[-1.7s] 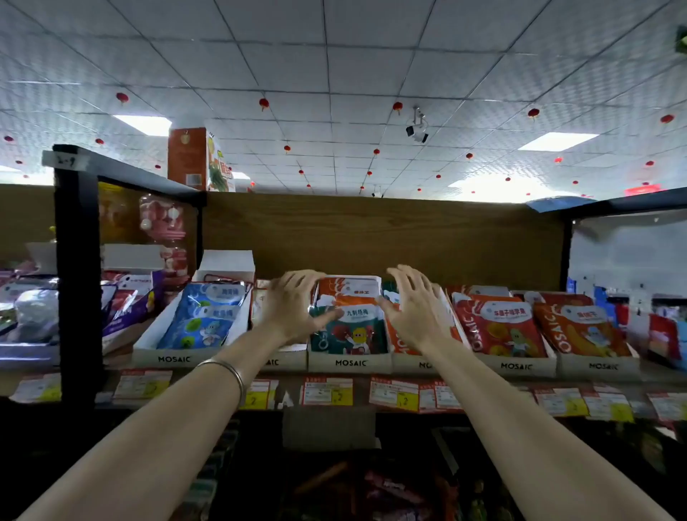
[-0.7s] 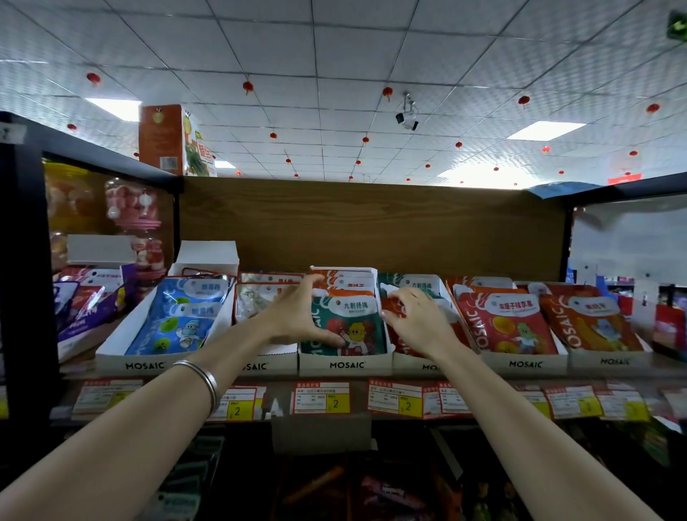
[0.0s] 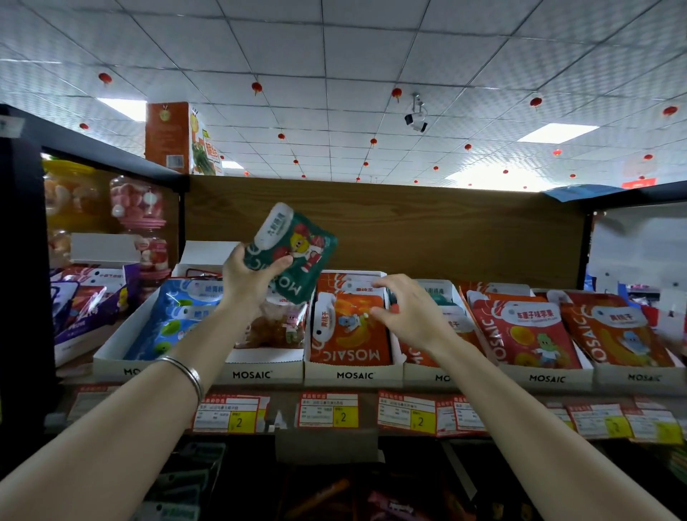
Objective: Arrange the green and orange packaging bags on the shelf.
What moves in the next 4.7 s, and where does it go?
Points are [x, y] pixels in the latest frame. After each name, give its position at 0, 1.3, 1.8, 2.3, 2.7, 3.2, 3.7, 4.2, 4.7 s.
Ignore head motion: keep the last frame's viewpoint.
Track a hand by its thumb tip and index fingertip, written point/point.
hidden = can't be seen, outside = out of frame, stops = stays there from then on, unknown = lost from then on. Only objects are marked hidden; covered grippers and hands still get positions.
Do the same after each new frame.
green snack bag: [290, 252] [281, 260] [264, 254] [275, 257] [278, 258] [285, 261] [285, 262] [286, 260] [277, 257]
orange snack bag: [350, 329] [349, 327] [339, 292] [348, 316] [348, 315] [349, 328] [349, 328] [349, 328] hidden
orange snack bag: [440, 338] [440, 338] [440, 338] [440, 338] [440, 338] [440, 338] [428, 335] [400, 271] [341, 317]
left hand: [290, 258]/[265, 250] [280, 261]/[254, 256] [266, 256]/[240, 255] [274, 259]/[247, 253] [277, 260]/[251, 255] [284, 261]/[259, 257] [284, 262]/[258, 257] [284, 261]/[260, 257] [276, 258]/[250, 255]
right hand: [364, 310]/[367, 284] [325, 321]/[334, 299] [334, 280]/[362, 269] [344, 328]/[355, 271] [353, 324]/[363, 269] [391, 292]/[400, 272] [396, 318]/[407, 317] [379, 234]/[390, 232] [319, 284]/[329, 283]

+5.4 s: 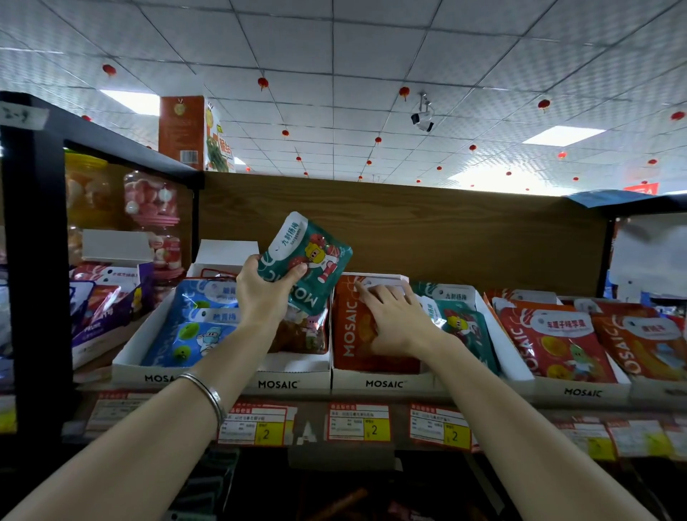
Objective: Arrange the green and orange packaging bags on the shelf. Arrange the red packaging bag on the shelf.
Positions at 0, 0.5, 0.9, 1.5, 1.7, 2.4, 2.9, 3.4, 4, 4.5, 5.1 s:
green snack bag: [305, 261] [314, 260] [372, 257] [373, 263] [373, 264] [380, 263] [389, 266] [435, 267] [479, 316] [475, 335] [502, 340]
orange snack bag: [375, 328] [377, 334] [386, 344] stops
green snack bag: [462, 331] [462, 331] [492, 340] [516, 335] [524, 328] [516, 327] [511, 328] [554, 348] [554, 348] hidden hidden
left hand: [304, 262]/[277, 260] [311, 263]/[284, 259] [360, 258]/[336, 253] [361, 264]/[332, 261] [361, 264]/[333, 261] [369, 264]/[343, 260] [375, 266]/[349, 261] [419, 270]/[398, 257] [464, 316]/[462, 280] [473, 334]/[451, 288] [514, 313]/[492, 294]
right hand: [354, 345]/[355, 278] [369, 331]/[382, 272] [437, 328]/[432, 279] [433, 341]/[424, 295] [434, 323]/[440, 287] [454, 336]/[454, 293] [453, 335]/[442, 283] [488, 297]/[483, 268] [546, 308]/[539, 297] [539, 315]/[541, 298] [538, 357]/[521, 314]

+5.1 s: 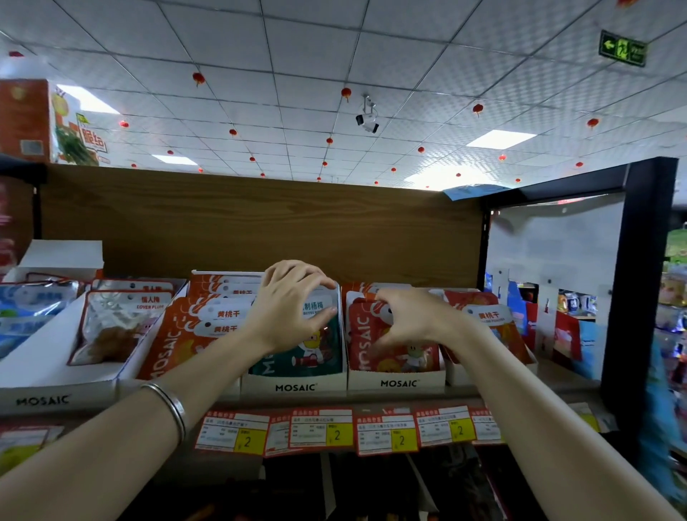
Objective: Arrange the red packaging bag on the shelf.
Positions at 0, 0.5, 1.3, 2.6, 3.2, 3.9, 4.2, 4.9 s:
red snack bag: [391, 334] [431, 293] [469, 283] [520, 282] [557, 285] [599, 288] [592, 289] [560, 292]
orange snack bag: hidden [383, 340] [389, 333] [391, 316] [394, 335] [406, 350] stops
orange snack bag: [496, 328] [496, 328] [496, 328] [496, 328] [496, 328] [490, 333] [488, 322] [400, 304]
left hand: [338, 306]/[333, 288] [350, 315]/[344, 283] [369, 326]/[360, 286] [390, 273]/[401, 261] [408, 294]/[407, 275] [466, 326]/[449, 295] [463, 307]/[455, 284] [378, 287]/[379, 254]
right hand: [364, 351]/[364, 307] [391, 283]/[420, 253] [434, 272]/[473, 253] [465, 275]/[495, 251] [490, 272]/[527, 249] [518, 275]/[559, 253] [525, 277]/[570, 250] [482, 280]/[522, 252]

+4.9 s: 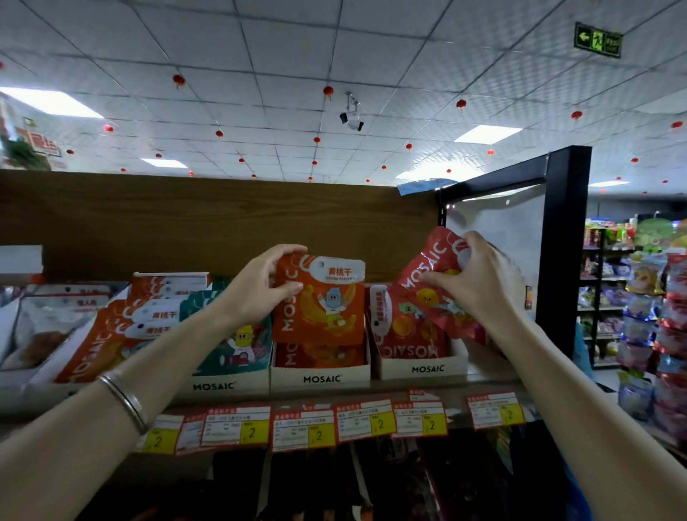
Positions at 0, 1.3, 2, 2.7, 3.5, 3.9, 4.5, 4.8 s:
red snack bag: [443, 283] [337, 275] [302, 263] [304, 264] [301, 266] [304, 267] [338, 271] [400, 283]
orange snack bag: [320, 300] [314, 335] stops
red snack bag: [408, 328] [408, 328] [405, 322] [408, 320] [392, 309] [396, 318] [409, 331] [409, 331]
left hand: [306, 283]/[310, 250] [334, 296]/[328, 275] [309, 279]/[296, 269] [310, 280]/[297, 269] [310, 278]/[290, 261] [309, 279]/[291, 262] [336, 276]/[326, 260] [401, 292]/[386, 271]
right hand: [409, 274]/[452, 244] [372, 230]/[370, 219] [387, 324]/[389, 281] [384, 331]/[388, 280] [389, 292]/[418, 267] [403, 341]/[401, 287] [397, 312]/[408, 274] [417, 289]/[422, 263]

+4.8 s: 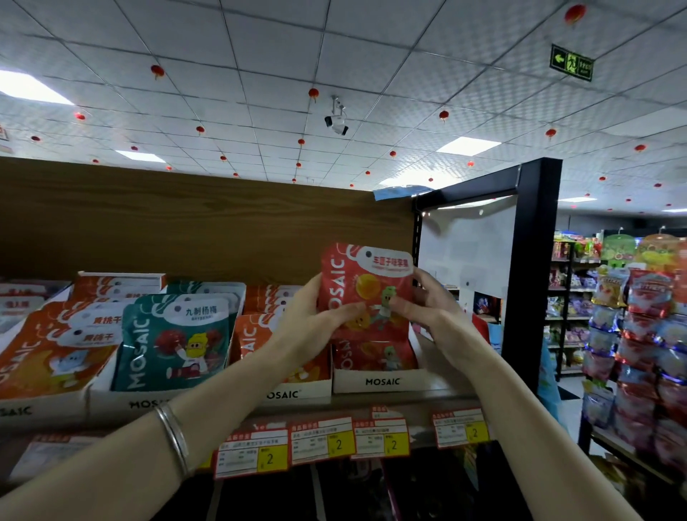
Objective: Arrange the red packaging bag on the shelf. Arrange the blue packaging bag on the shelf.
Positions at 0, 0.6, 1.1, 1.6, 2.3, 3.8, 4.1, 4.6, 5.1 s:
red snack bag: [366, 292] [381, 325] [381, 335] [384, 342] [380, 344] hidden hidden hidden hidden
left hand: [367, 302]/[354, 279] [376, 344]/[356, 273] [379, 350]/[365, 298] [383, 346]/[369, 312] [370, 310]/[355, 270] outside outside outside outside
right hand: [385, 299]/[392, 271] [383, 337]/[400, 299] [396, 338]/[394, 298] [398, 328]/[394, 305] [385, 310]/[394, 273] outside outside outside outside

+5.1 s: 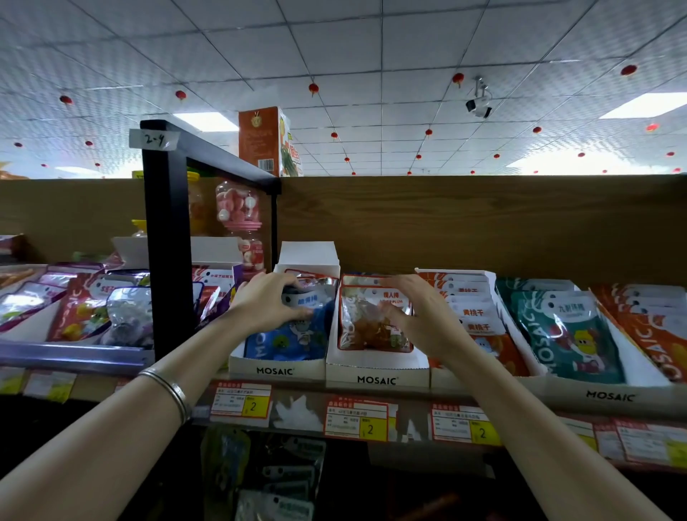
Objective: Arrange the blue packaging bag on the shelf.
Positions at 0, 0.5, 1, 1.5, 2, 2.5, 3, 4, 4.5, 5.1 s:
bunch of blue snack bags: [291, 321] [319, 274] [372, 276] [396, 255] [407, 258] [408, 258] [411, 258] [413, 260] [410, 260] [424, 252]
clear bag of brown dried fruit: hidden [307, 318] [307, 318] [307, 318] [304, 308] stops
left hand: [317, 312]/[306, 294] [334, 260]/[316, 250] [379, 263]/[362, 253] [311, 269]/[307, 245] [316, 316]/[303, 264] [317, 318]/[301, 271] [286, 298]/[304, 271] [310, 285]/[319, 276] [322, 284]/[320, 269] [341, 282]/[337, 252]
right hand: [379, 301]/[377, 276] [356, 297]/[366, 253] [366, 291]/[369, 265] [401, 265]/[406, 250] [413, 265]/[421, 252] [413, 266]/[423, 251] [416, 265]/[424, 252] [417, 265]/[425, 252] [418, 265]/[427, 252] [429, 258]/[441, 247]

